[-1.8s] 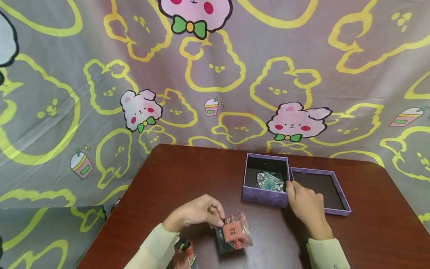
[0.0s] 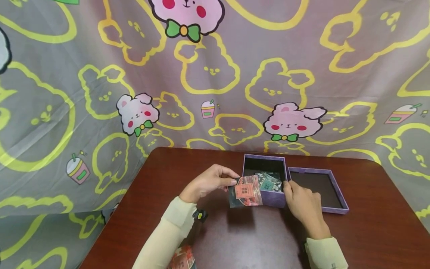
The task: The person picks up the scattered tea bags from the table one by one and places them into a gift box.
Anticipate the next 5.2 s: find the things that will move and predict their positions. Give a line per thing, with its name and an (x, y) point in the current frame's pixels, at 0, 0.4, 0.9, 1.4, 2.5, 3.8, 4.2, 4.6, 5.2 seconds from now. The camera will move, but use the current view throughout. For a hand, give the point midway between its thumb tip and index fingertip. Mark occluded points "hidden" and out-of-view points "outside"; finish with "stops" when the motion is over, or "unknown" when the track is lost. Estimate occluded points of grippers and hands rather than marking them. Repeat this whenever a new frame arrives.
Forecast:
red and dark green tea bag: (245, 191) (251, 185) (252, 181) (257, 176) (267, 167) (269, 180) stops
left hand: (239, 182) (245, 176) (248, 170) (252, 165) (262, 157) (268, 170) (268, 170) (259, 166) (244, 179)

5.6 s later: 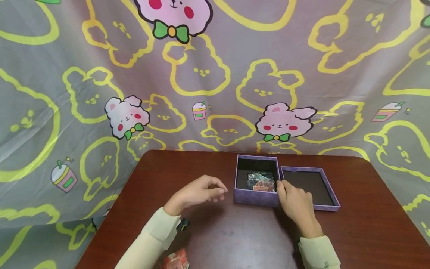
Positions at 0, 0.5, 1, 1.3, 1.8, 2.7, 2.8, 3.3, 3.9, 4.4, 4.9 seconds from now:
red and dark green tea bag: (176, 262) (176, 262) (176, 262) (176, 262) (176, 264) (179, 262) (182, 260) (189, 253) (201, 232) (214, 216) (221, 203)
left hand: (226, 193) (203, 210) (190, 228) (186, 236) (181, 252) (179, 249) (180, 248) (187, 240) (198, 217) (208, 203) (213, 192)

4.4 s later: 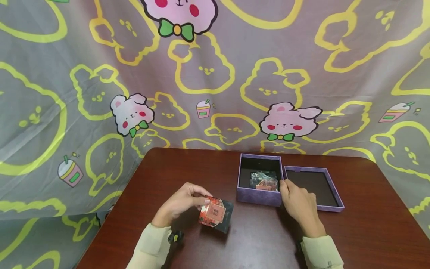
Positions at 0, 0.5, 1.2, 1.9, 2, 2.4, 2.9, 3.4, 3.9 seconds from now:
red and dark green tea bag: (216, 214) (223, 201) (234, 189) (244, 174) (245, 173) (253, 169) (261, 168) (262, 174) (264, 181)
left hand: (211, 201) (216, 190) (226, 180) (235, 166) (238, 164) (244, 161) (254, 160) (256, 167) (259, 172)

